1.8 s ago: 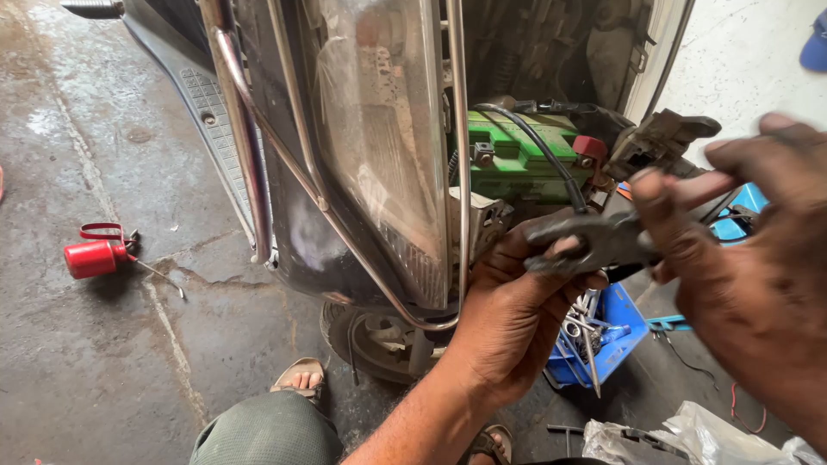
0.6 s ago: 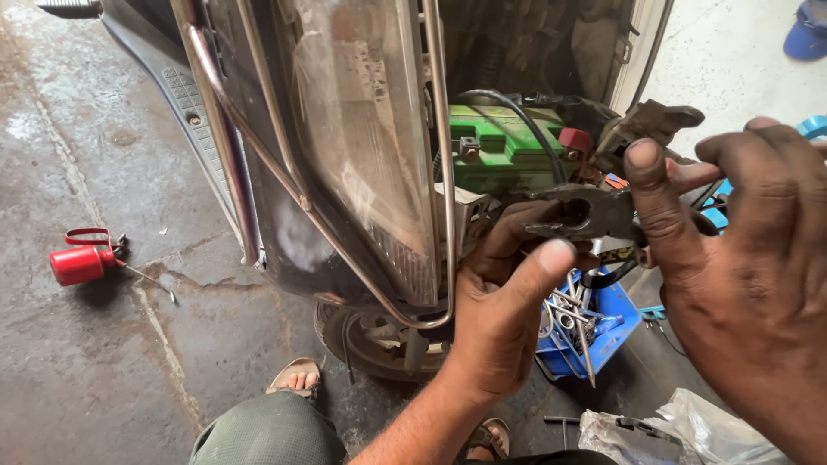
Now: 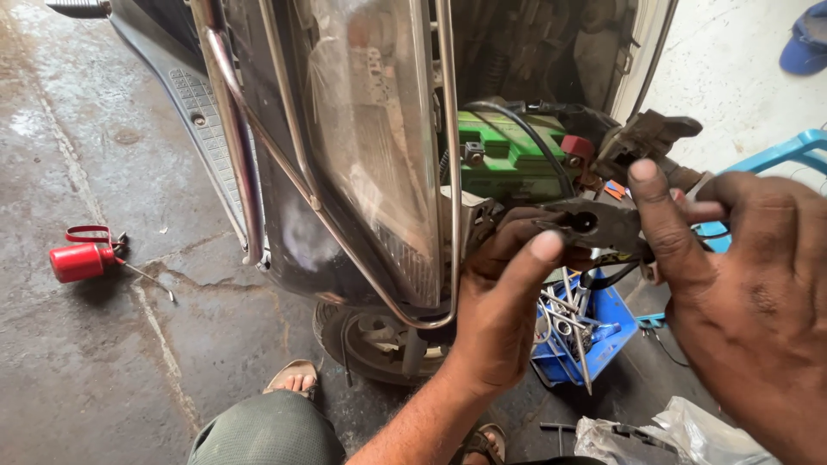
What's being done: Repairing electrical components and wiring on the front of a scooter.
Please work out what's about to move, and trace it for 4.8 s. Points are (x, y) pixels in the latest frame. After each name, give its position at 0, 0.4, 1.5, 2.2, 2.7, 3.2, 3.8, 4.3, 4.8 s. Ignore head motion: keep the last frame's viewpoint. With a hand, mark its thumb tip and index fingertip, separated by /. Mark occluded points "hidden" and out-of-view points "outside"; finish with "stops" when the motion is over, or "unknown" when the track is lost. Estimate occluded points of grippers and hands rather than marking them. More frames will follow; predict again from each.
combination pliers with reddish handles: (631, 229) (638, 241) (560, 213) (549, 202) (545, 205) (542, 202) (544, 222) (541, 218) (542, 227)
black cable: (536, 137) (534, 132) (493, 109) (489, 108) (487, 108) (494, 105) (502, 110) (506, 108) (513, 119)
left hand: (549, 240)/(571, 229) (567, 232)/(578, 212) (505, 203)/(481, 181) (509, 199)/(477, 187) (505, 202)/(474, 190) (506, 199)/(479, 188) (510, 203)/(485, 190) (522, 206)/(490, 194) (527, 215)/(504, 192)
right hand: (685, 237)/(634, 173) (635, 293)/(637, 222) (551, 263)/(548, 218) (550, 257)/(541, 193) (525, 288)/(528, 263) (508, 271)/(509, 251) (522, 277)/(507, 269) (527, 280)/(511, 262) (529, 284)/(523, 292)

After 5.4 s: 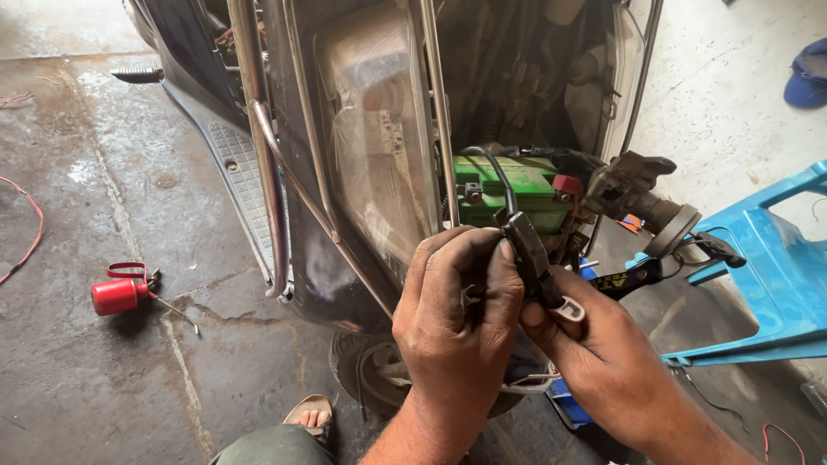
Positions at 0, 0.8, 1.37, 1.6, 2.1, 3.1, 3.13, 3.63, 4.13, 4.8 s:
combination pliers with reddish handles: (538, 271) (549, 285) (547, 288) (545, 293) (545, 300) (653, 216) (648, 210) (628, 190) (624, 186) (622, 195)
black cable: (498, 168) (500, 172) (503, 169) (504, 172) (513, 177) (551, 162) (551, 161) (545, 153) (533, 148) (531, 154)
left hand: (509, 249)/(487, 231) (515, 255)/(500, 235) (520, 259)/(510, 238) (518, 259)/(505, 239) (531, 263)/(516, 240) (544, 231)/(564, 187) (546, 225)/(563, 189) (552, 200)/(567, 191) (552, 195)/(565, 189) (551, 206)/(562, 195)
right hand: (526, 313)/(511, 286) (540, 321)/(546, 304) (540, 327)/(547, 285) (537, 335)/(534, 291) (514, 344)/(505, 333) (678, 206)/(649, 139) (676, 204)/(643, 135) (667, 192)/(629, 109) (656, 194)/(641, 104) (646, 210)/(610, 117)

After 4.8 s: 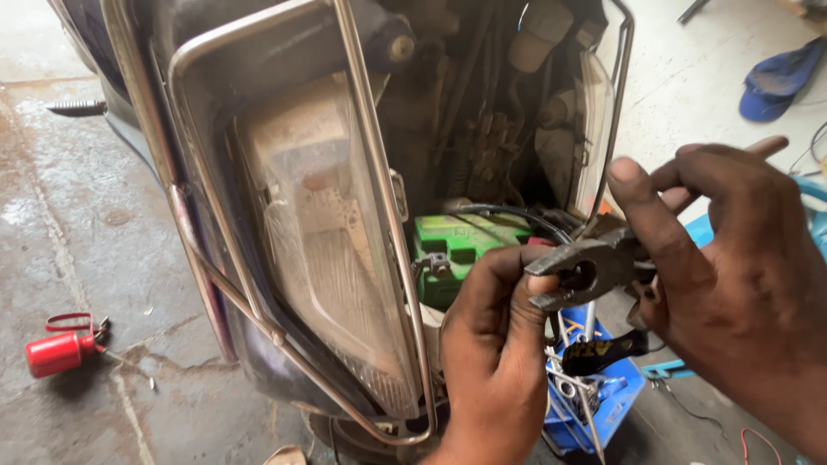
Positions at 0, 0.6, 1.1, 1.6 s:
combination pliers with reddish handles: (624, 256) hidden hidden outside
black cable: (519, 212) (504, 156) hidden hidden
left hand: (543, 276)/(555, 258) (576, 286)/(528, 231) (620, 230)/(631, 212) (543, 311)/(546, 310)

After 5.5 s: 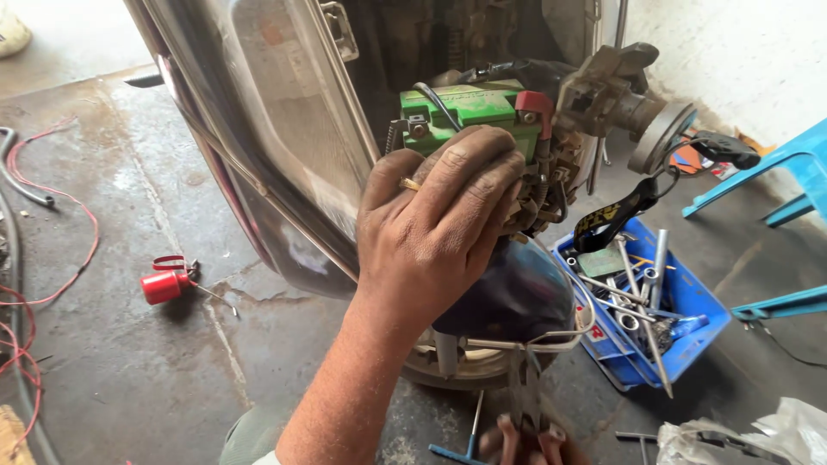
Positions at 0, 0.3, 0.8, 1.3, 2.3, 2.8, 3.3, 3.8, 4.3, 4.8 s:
combination pliers with reddish handles: (526, 411) (544, 309) (526, 264) (521, 265) (505, 260) (502, 263) (506, 265) (527, 274) (521, 300) (516, 291)
black cable: (439, 105) (424, 100) (412, 104) (408, 103) (407, 105) (402, 106) (403, 104) (417, 105) (418, 103) (439, 104)
left hand: (508, 185)/(514, 157) (502, 191)/(505, 167) (498, 198)/(500, 166) (495, 191)/(495, 166) (490, 192)/(488, 169) (485, 191)/(481, 171) (488, 192)/(484, 171) (470, 206)/(493, 174) (478, 199)/(502, 164) (493, 196)/(518, 174)
right hand: (551, 444)/(513, 427) (532, 363)/(542, 310) (503, 309)/(513, 270) (499, 311)/(497, 288) (484, 300)/(478, 305) (481, 304)/(482, 277) (479, 300)/(475, 296) (507, 326)/(500, 334) (523, 350)/(487, 348) (524, 330)/(480, 322)

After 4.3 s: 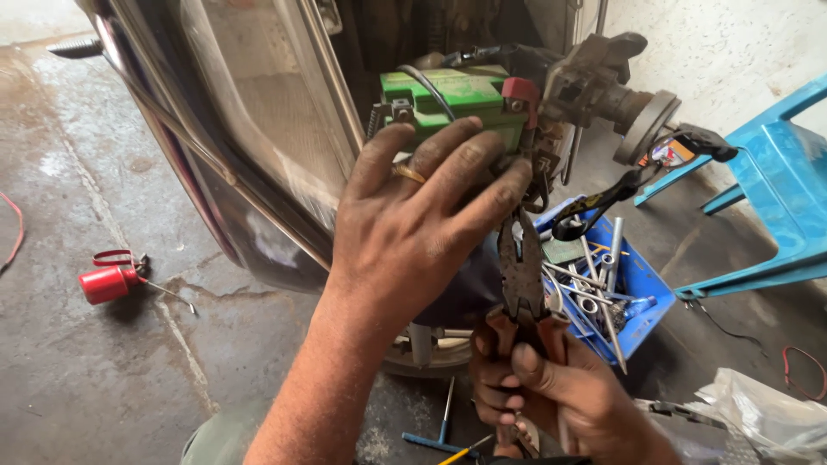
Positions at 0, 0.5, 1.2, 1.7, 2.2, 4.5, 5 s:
combination pliers with reddish handles: (523, 297) (513, 287) (542, 277) (556, 279) (646, 184) hidden hidden
black cable: (430, 89) (411, 103) (400, 106) (402, 101) (413, 102) (559, 72) (530, 82)
left hand: (487, 194)/(518, 159) (501, 192)/(531, 170) (512, 193)/(545, 165) (518, 187)/(555, 136) (508, 184)/(555, 132) (539, 175)/(547, 186) (518, 200)/(538, 155)
right hand: (530, 349)/(486, 346) (523, 327)/(474, 318) (556, 316)/(497, 301) (564, 314)/(516, 292) (544, 215)/(577, 194) unknown

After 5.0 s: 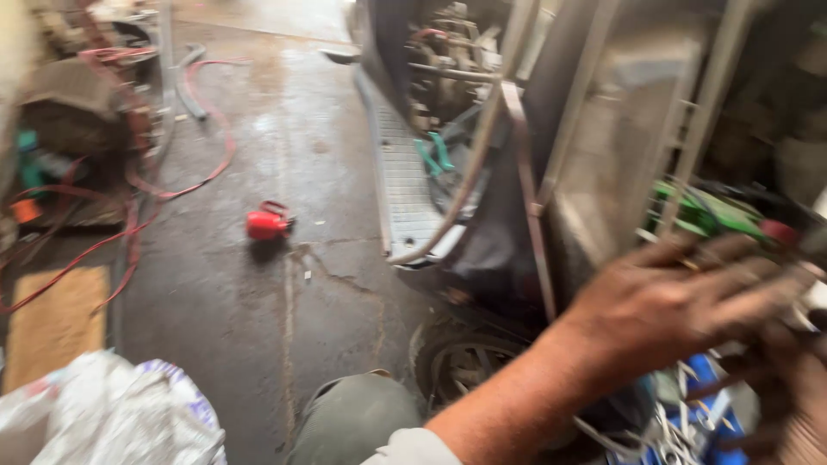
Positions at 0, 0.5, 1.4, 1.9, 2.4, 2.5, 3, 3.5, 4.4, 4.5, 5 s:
combination pliers with reddish handles: hidden outside (817, 339) (805, 358) (740, 359) (741, 364) outside (761, 170) (724, 158) (719, 155) (719, 144)
black cable: (705, 201) (672, 199) hidden hidden (517, 188) (543, 187) (571, 200) (571, 200) hidden hidden hidden
left hand: (745, 301)/(797, 272) (755, 298)/outside (753, 320)/(731, 306) (774, 313)/(743, 307) (760, 281)/(766, 255) (774, 284)/(788, 257) (779, 268)/(772, 230) (655, 173)/(634, 136) (658, 117)/(654, 48) (648, 118)/(648, 38) (637, 122)/(621, 18)

